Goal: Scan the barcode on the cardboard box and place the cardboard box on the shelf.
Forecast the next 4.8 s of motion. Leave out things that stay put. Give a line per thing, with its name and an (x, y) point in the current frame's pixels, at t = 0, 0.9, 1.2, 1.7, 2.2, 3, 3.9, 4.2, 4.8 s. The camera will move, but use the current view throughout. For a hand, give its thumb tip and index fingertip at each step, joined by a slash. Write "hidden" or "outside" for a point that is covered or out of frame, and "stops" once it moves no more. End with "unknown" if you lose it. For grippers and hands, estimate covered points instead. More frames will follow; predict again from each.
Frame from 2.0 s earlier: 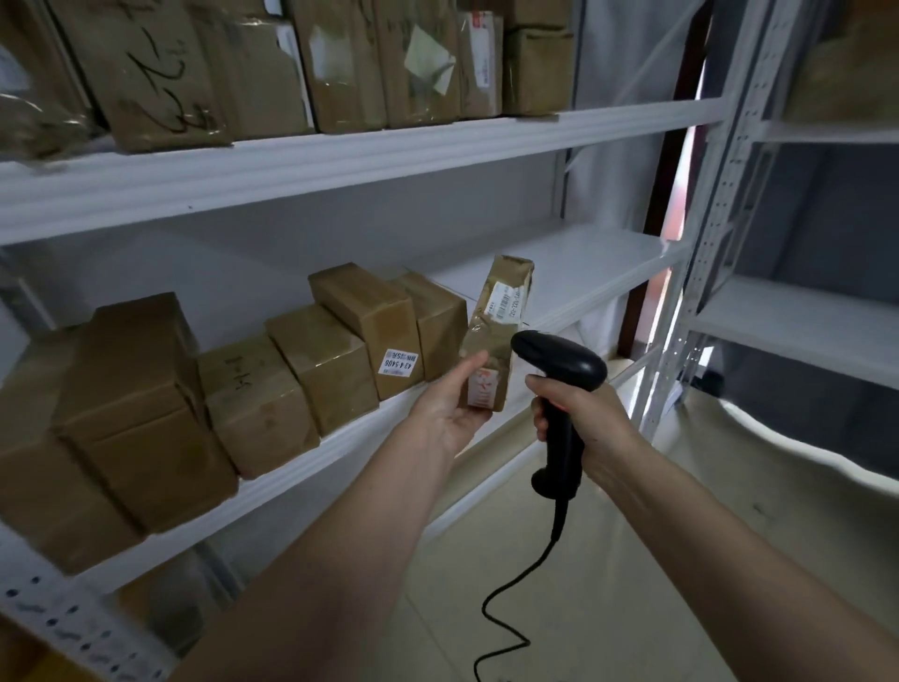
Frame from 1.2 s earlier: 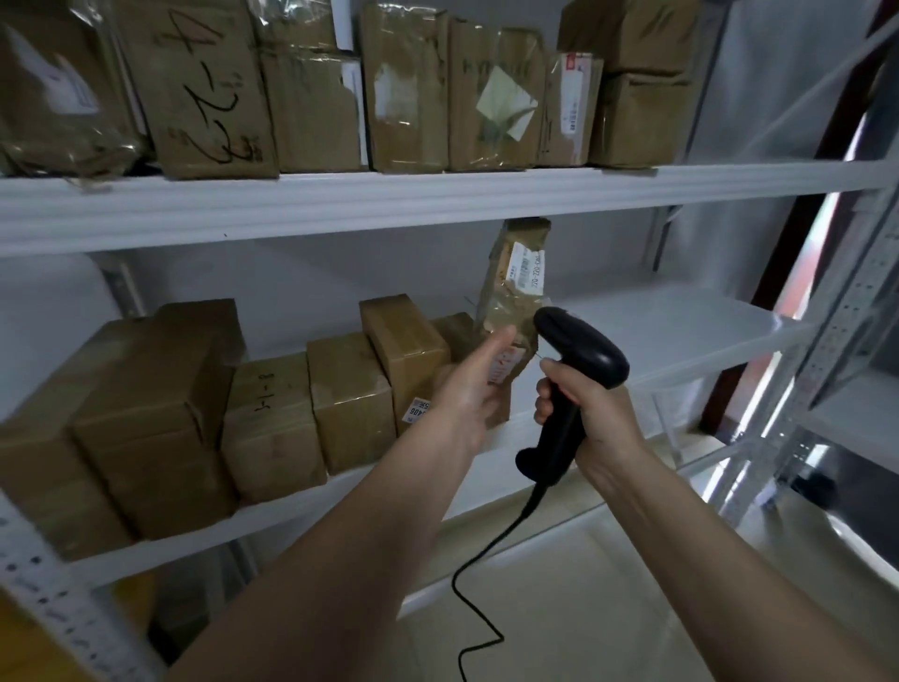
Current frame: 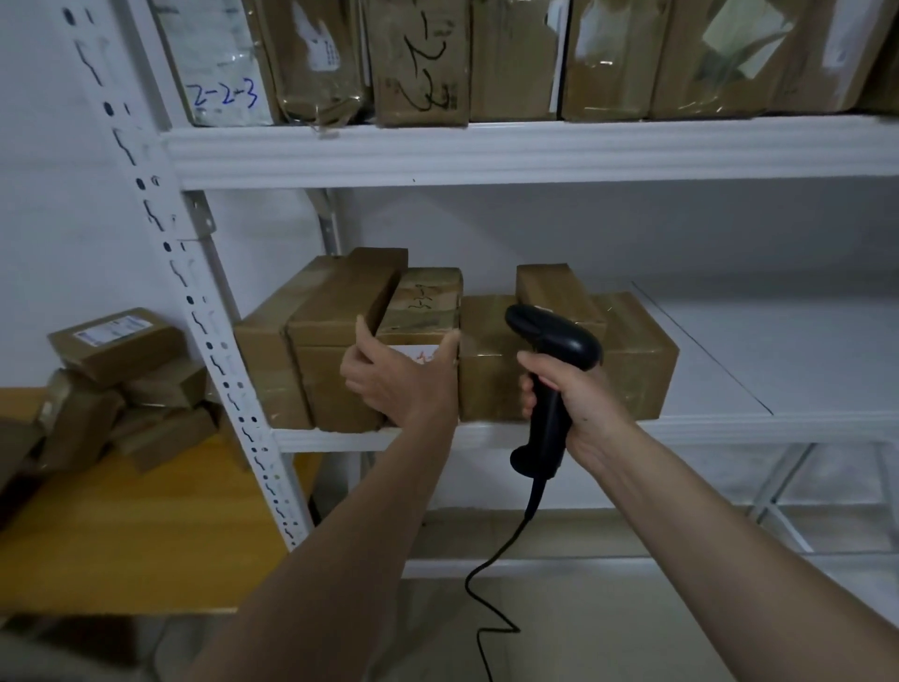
black corded barcode scanner: (552, 377) (199, 485) (93, 506) outside outside outside outside (2, 419) (119, 495)
slim taped box with red-lettered sticker: (421, 312) (399, 327) stops
small cardboard box with 070 label: hidden outside outside outside outside outside outside outside (100, 496)
left hand: (448, 333)/(361, 323) (140, 484)/(146, 471) (37, 507)/(33, 496) outside outside outside outside outside (53, 511)/(69, 499)
right hand: (515, 362)/(517, 362) (154, 481)/(163, 490) (50, 507)/(59, 516) outside outside outside outside outside/(7, 402) (95, 479)/(124, 482)

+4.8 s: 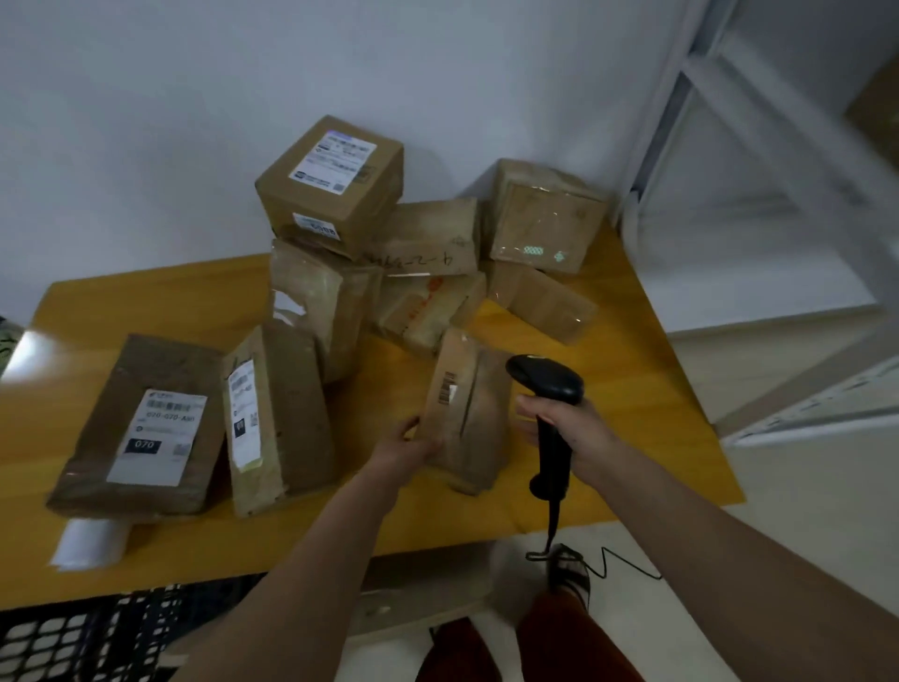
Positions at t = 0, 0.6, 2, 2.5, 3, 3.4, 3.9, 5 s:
black corded barcode scanner: (552, 415) (568, 408) (534, 391) (897, 606) outside hidden hidden outside
small cardboard box with 070 label: (466, 409) (473, 401) (362, 279) (499, 325) outside outside outside outside
left hand: (445, 441)/(420, 417) (486, 435)/(436, 394) (392, 356)/(321, 270) (538, 426)/(426, 316) outside/(778, 578) outside outside outside
right hand: (510, 399)/(521, 393) (531, 390)/(539, 386) (467, 363)/(486, 411) (763, 550)/(799, 610) outside unknown

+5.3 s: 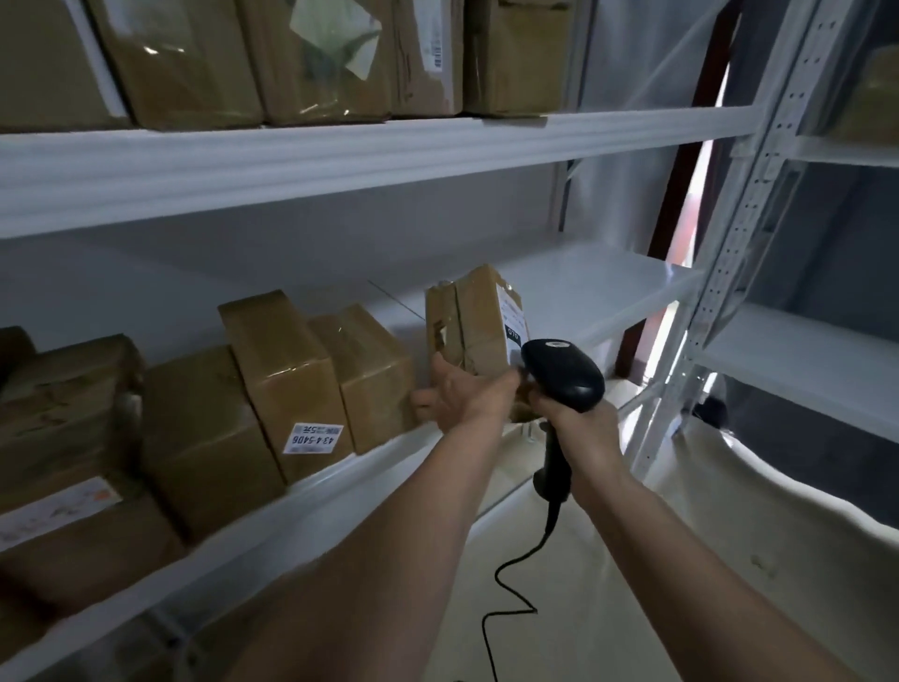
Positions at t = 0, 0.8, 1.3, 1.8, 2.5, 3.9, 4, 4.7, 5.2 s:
black corded barcode scanner: (562, 405) (504, 368) (491, 385) (284, 575) outside outside outside outside outside
small cardboard box with 070 label: (478, 335) (432, 338) (434, 359) stops
left hand: (522, 366)/(444, 357) (458, 376)/(416, 354) (422, 402)/(417, 380) (189, 596)/(184, 565) outside outside outside outside outside
right hand: (528, 399)/(539, 390) (476, 366)/(485, 362) (467, 389)/(475, 382) (231, 598)/(241, 590) outside outside outside outside outside

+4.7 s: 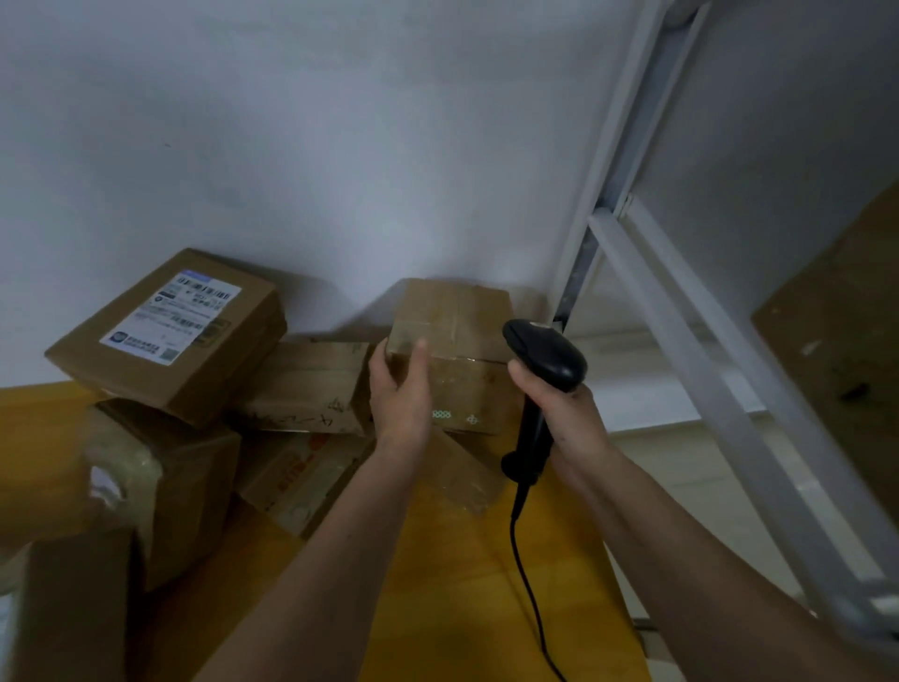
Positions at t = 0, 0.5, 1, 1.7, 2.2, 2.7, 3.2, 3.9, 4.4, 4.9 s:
black corded barcode scanner: (539, 389) (613, 663) outside outside outside outside outside outside outside hidden
cardboard box with 220 label marked 3-2-4: (449, 354) (436, 487) (491, 611) (495, 671) outside outside outside outside outside outside
left hand: (416, 339)/(386, 336) (397, 584)/(376, 602) outside outside outside outside outside outside outside unknown
right hand: (506, 365)/(515, 363) (544, 653)/(562, 595) outside outside outside outside outside outside outside unknown

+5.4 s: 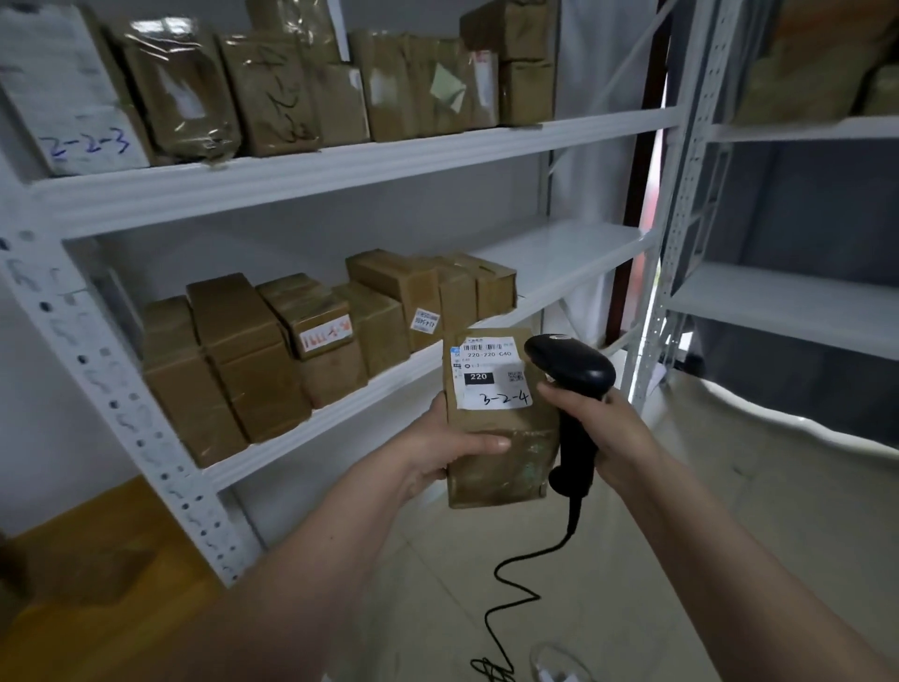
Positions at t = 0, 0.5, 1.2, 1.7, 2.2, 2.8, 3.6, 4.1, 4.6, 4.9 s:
black corded barcode scanner: (575, 401) (620, 328) (628, 248) (593, 221) (552, 224) (531, 254) (306, 472) (129, 635) outside outside
cardboard box with 220 label marked 3-2-4: (499, 415) (549, 327) (574, 255) (552, 232) (519, 235) (516, 231) hidden hidden hidden hidden
left hand: (507, 448)/(482, 396) (538, 360)/(523, 317) (576, 288)/(548, 257) (550, 258)/(517, 229) (516, 259)/(487, 233) (487, 284)/(476, 266) (223, 540)/(223, 528) outside outside outside
right hand: (534, 386)/(537, 374) (583, 333)/(595, 311) (602, 256)/(610, 238) (573, 230)/(577, 219) (536, 233)/(539, 225) (516, 266)/(520, 254) (283, 506)/(278, 489) outside/(91, 670) outside outside

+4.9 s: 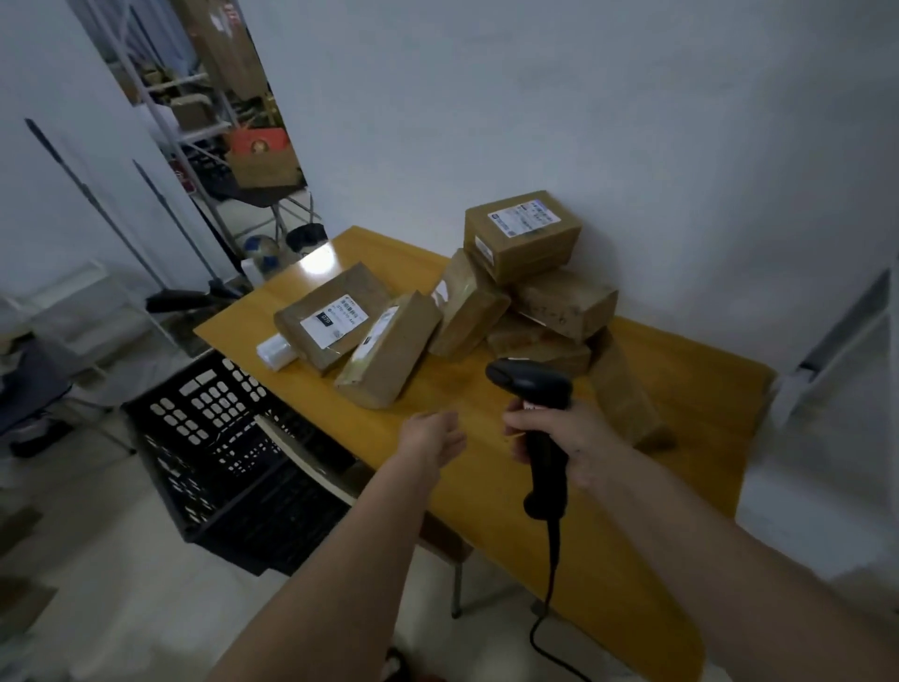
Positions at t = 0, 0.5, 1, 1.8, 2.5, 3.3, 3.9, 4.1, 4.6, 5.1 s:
black corded barcode scanner: (541, 425) (456, 369) (423, 362) (492, 375) (506, 372) (446, 362) (454, 362) (493, 380) (745, 617) hidden
flat cardboard box with 070 label and pen marks: (389, 350) (386, 345) (391, 353) (459, 347) (473, 378) (451, 331) (468, 340) (487, 383) (610, 496) outside
left hand: (459, 412)/(447, 419) (353, 353)/(355, 385) (354, 361)/(373, 396) (407, 390)/(439, 387) (428, 378)/(457, 374) (429, 346)/(422, 322) (437, 352)/(444, 332) (447, 382)/(465, 366) (543, 526)/(591, 482) unknown
right hand: (500, 422)/(505, 419) (420, 366)/(426, 364) (396, 361)/(401, 358) (464, 343)/(489, 352) (458, 361)/(491, 350) (422, 351)/(420, 375) (423, 350)/(425, 354) (461, 358)/(475, 355) (681, 528)/(710, 540) unknown

